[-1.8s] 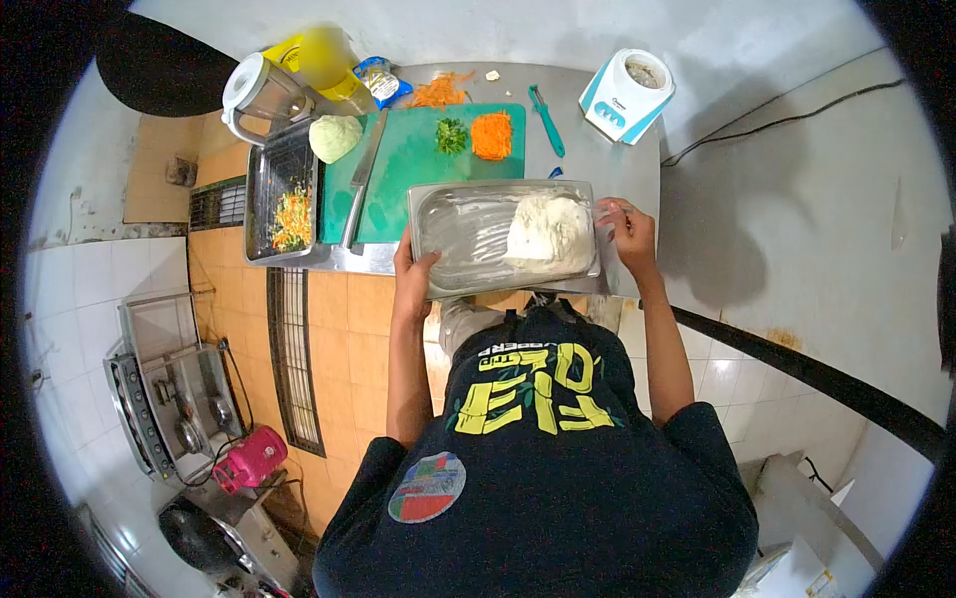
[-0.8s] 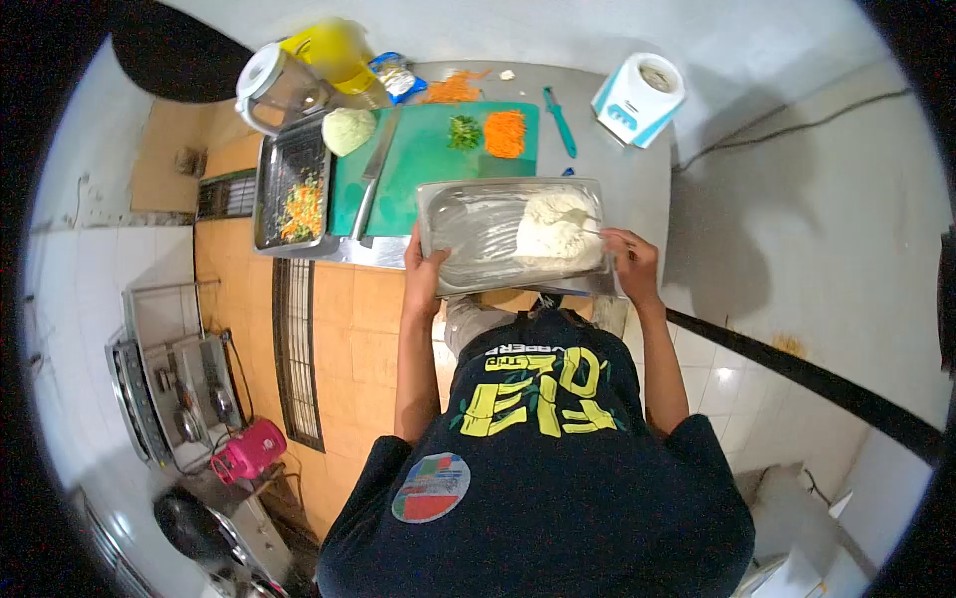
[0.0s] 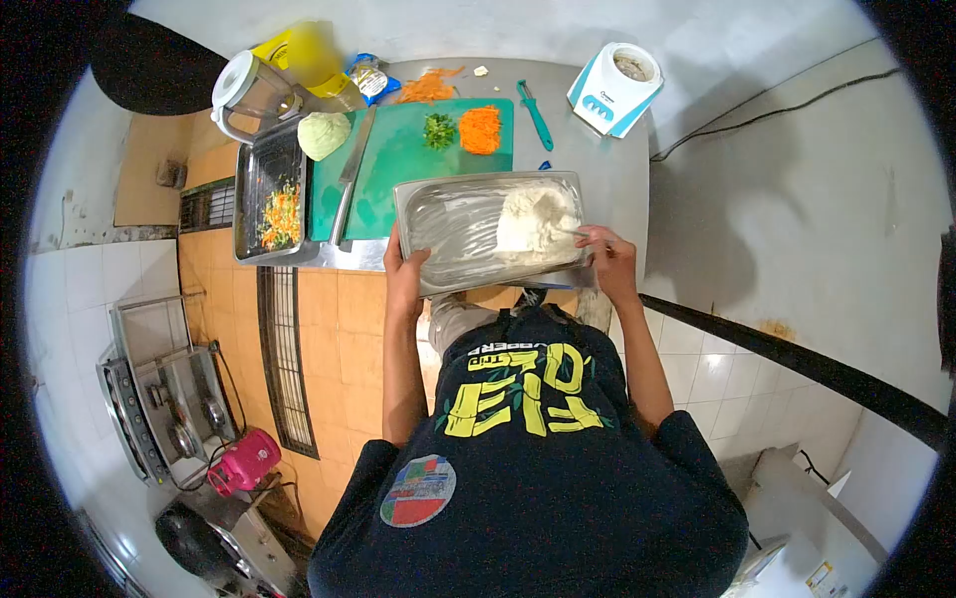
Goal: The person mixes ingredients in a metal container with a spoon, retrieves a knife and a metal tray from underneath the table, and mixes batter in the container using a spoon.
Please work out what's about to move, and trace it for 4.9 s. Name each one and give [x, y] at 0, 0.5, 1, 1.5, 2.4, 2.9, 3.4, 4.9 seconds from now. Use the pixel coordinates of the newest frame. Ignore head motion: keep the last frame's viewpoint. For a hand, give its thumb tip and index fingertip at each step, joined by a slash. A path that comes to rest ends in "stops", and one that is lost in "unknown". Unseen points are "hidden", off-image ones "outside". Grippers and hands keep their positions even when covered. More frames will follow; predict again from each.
rectangular metal container with batter: [490, 232] [491, 230] [493, 235] [504, 236] stops
metal spoon: [572, 233] [559, 241] [576, 262] [565, 239] [530, 254] [549, 245] [482, 287] [496, 250]
left hand: [427, 252]/[410, 212] [429, 253]/[412, 209] [432, 252]/[416, 220] [421, 243]/[419, 225] [400, 251]/[418, 224] [404, 253]/[421, 227] [410, 253]/[426, 229] [427, 249]/[425, 228]
right hand: [593, 233]/[581, 233] [577, 232]/[563, 237] [591, 258]/[593, 253] [585, 253]/[585, 250] [561, 268]/[556, 262] [559, 260]/[553, 251] [510, 284]/[503, 274] [509, 260]/[502, 251]

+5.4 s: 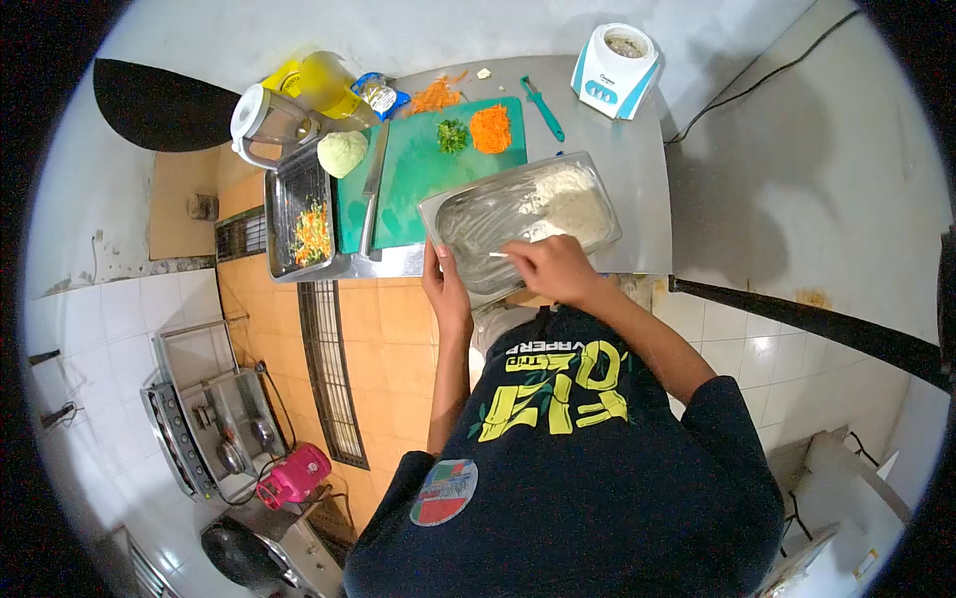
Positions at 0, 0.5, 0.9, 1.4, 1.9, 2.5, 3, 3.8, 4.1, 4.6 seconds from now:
metal spoon: [499, 254] [546, 247] [553, 253] [586, 239] [563, 242] [525, 266] [560, 247] [553, 216] [543, 212] [572, 205]
left hand: [438, 247]/[436, 231] [430, 250]/[431, 231] [440, 253]/[438, 234] [449, 257]/[442, 235] [452, 271]/[443, 247] [446, 269]/[445, 242] [431, 258]/[437, 238] [428, 248]/[435, 230] [433, 247]/[435, 230] [446, 243]/[434, 230]
right hand: [521, 258]/[514, 252] [571, 249]/[566, 246] [574, 253]/[570, 246] [595, 239]/[603, 236] [567, 241]/[575, 238] [528, 270]/[535, 267] [560, 246]/[570, 250] [555, 216]/[565, 222] [546, 210]/[546, 212] [577, 217]/[580, 219]

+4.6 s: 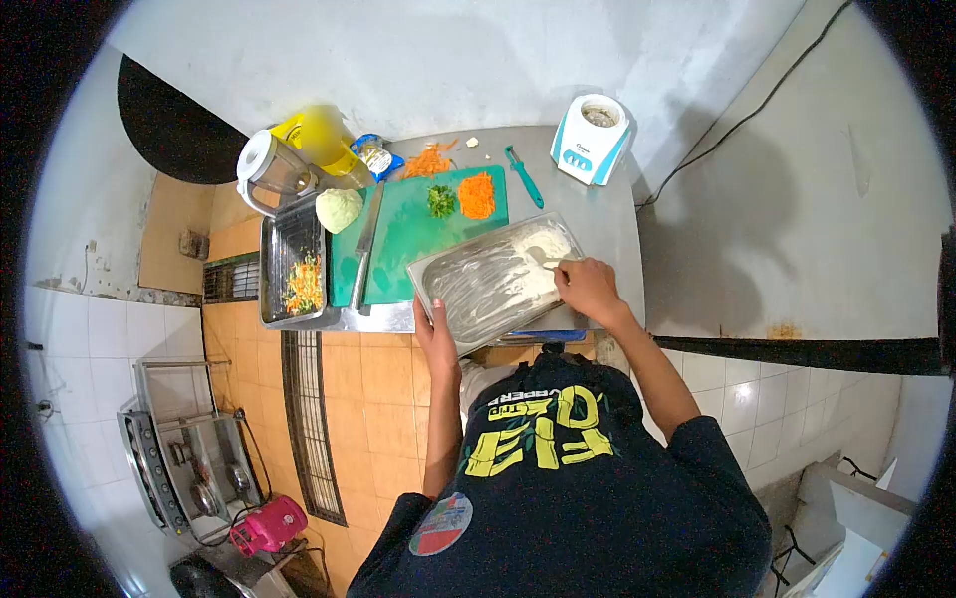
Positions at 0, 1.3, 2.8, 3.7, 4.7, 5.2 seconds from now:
metal spoon: [550, 266] [506, 285] [492, 295] [482, 273] [541, 284] [538, 296]
right hand: [554, 277]/[557, 279] [524, 290]/[534, 293] [498, 299]/[507, 304] [494, 275]/[501, 278] [543, 291]/[549, 297] [546, 300]/[555, 307]

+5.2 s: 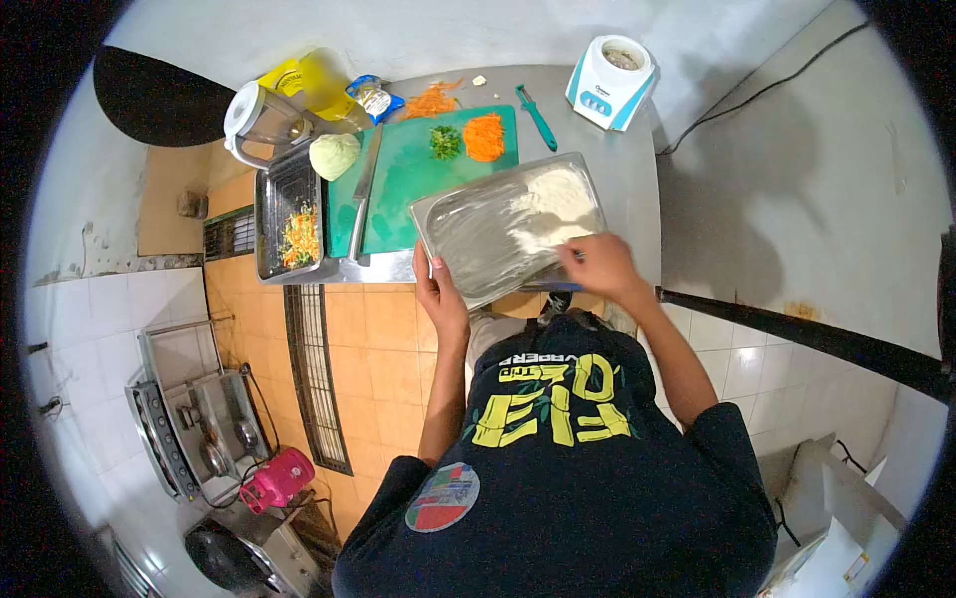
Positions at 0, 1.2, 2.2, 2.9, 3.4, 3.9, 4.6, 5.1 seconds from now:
metal spoon: [550, 248] [538, 222] [474, 259] [477, 279] [544, 235] [545, 230] [502, 254] [552, 217]
left hand: [435, 256]/[426, 235] [424, 260]/[416, 243] [405, 249]/[412, 231] [404, 254]/[418, 233] [409, 256]/[414, 238] [413, 254]/[416, 237] [415, 253]/[418, 235] [427, 252]/[415, 238]
right hand: [559, 253]/[567, 260] [542, 224]/[551, 232] [481, 255]/[490, 257] [498, 268]/[511, 274] [555, 239]/[565, 248] [549, 237]/[550, 232] [532, 267]/[522, 253] [566, 231]/[561, 223]

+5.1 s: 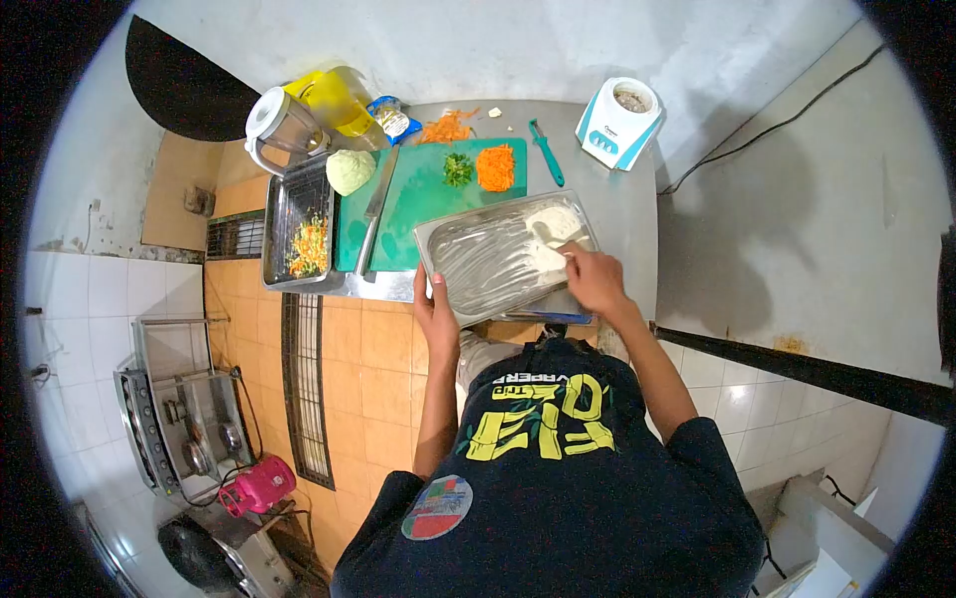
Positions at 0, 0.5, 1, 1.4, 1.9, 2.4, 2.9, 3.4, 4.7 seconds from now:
metal spoon: [556, 250] [560, 218] [578, 241] [576, 245] [578, 227] [575, 248] [562, 206] [578, 250] [577, 256]
left hand: [437, 274]/[425, 259] [439, 247]/[422, 224] [433, 245]/[418, 223] [433, 251]/[419, 232] [436, 250]/[420, 234] [435, 252]/[420, 234] [439, 255]/[423, 236] [437, 263]/[420, 248] [439, 259]/[420, 244]
right hand: [569, 263]/[563, 256] [593, 231]/[576, 219] [601, 245]/[592, 241] [600, 248]/[593, 244] [598, 238]/[591, 230] [593, 249]/[587, 247] [583, 215]/[566, 205] [608, 268]/[593, 252] [597, 254]/[590, 253]

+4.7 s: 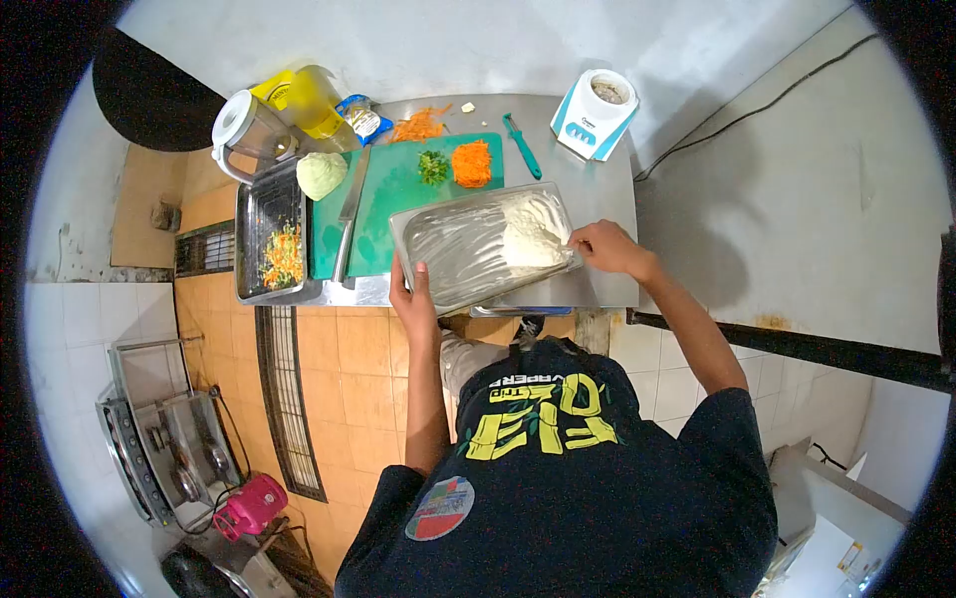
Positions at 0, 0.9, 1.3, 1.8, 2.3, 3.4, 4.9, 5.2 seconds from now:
metal spoon: [560, 248] [566, 228] [565, 239] [553, 234] [562, 239] [556, 250] [561, 219] [567, 233]

